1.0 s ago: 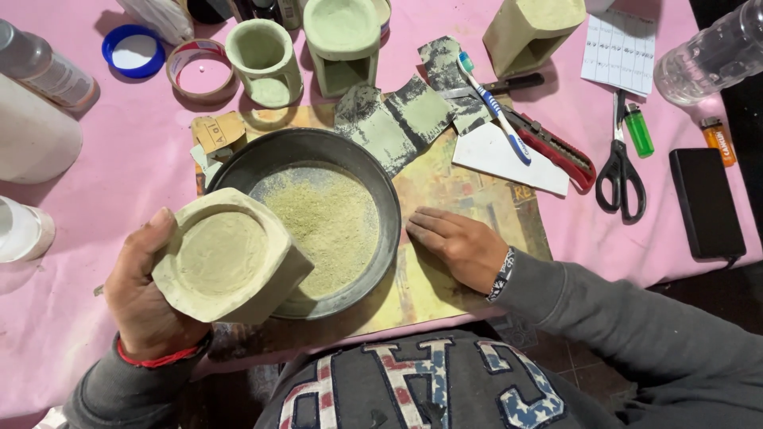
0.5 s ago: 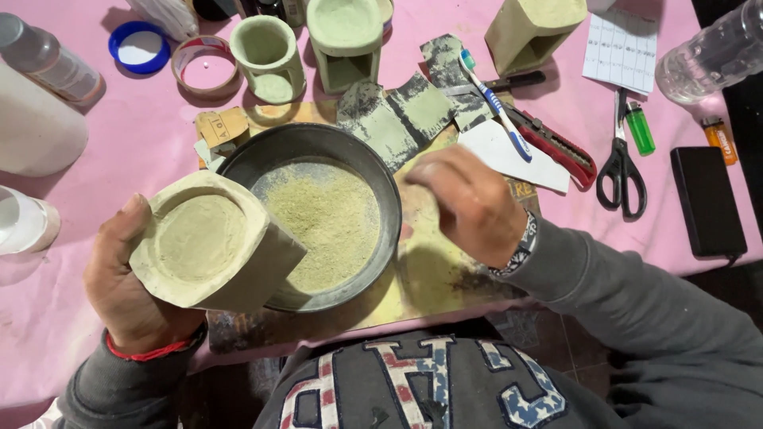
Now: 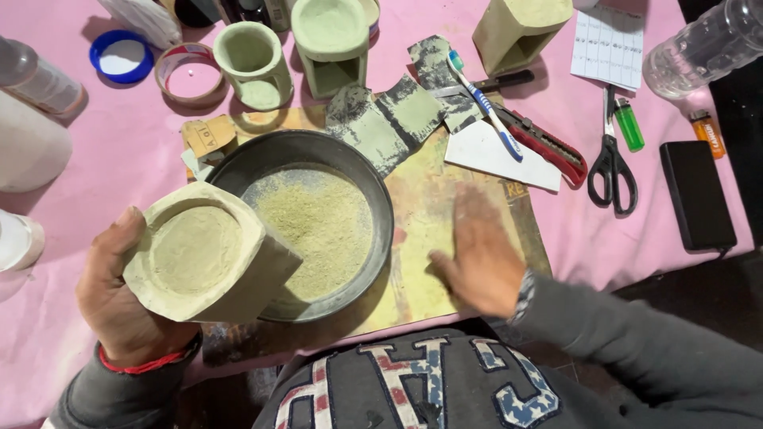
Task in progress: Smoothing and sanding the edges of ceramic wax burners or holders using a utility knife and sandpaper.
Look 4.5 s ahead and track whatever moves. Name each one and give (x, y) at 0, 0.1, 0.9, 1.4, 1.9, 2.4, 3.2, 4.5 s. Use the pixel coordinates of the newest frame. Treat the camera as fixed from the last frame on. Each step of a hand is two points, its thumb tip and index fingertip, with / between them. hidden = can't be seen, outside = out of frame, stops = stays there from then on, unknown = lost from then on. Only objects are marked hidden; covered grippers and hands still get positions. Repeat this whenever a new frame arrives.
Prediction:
square beige ceramic wax burner with round recess: (209, 254) (214, 253) (222, 259) (222, 260) (227, 257) (239, 253) (318, 198) (425, 170)
curled tan and black sandpaper sheet: (195, 11) (195, 11) (195, 11) (195, 11) (195, 11) (195, 11) (195, 11) outside
left hand: (119, 217)/(185, 199) (124, 215)/(189, 198) (137, 220)/(198, 204) (137, 220)/(195, 206) (144, 216)/(205, 203) (168, 212)/(221, 200) (244, 170)/(296, 173) (187, 26)/(182, 12)
right hand: (433, 252)/(465, 189) (415, 270)/(434, 202) (417, 220)/(419, 211) (419, 226)/(399, 191) (466, 261)/(434, 242) (415, 209)/(398, 194) (329, 271)/(310, 136) outside

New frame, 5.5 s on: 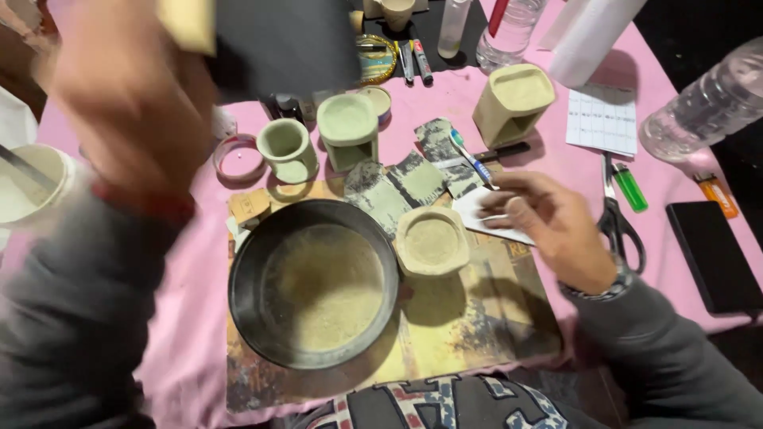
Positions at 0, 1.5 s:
curled tan and black sandpaper sheet: (262, 45) (308, 251)
left hand: (185, 81)/(189, 15) (303, 260)/(273, 257)
right hand: (511, 202)/(490, 181) (607, 250)/(622, 239)

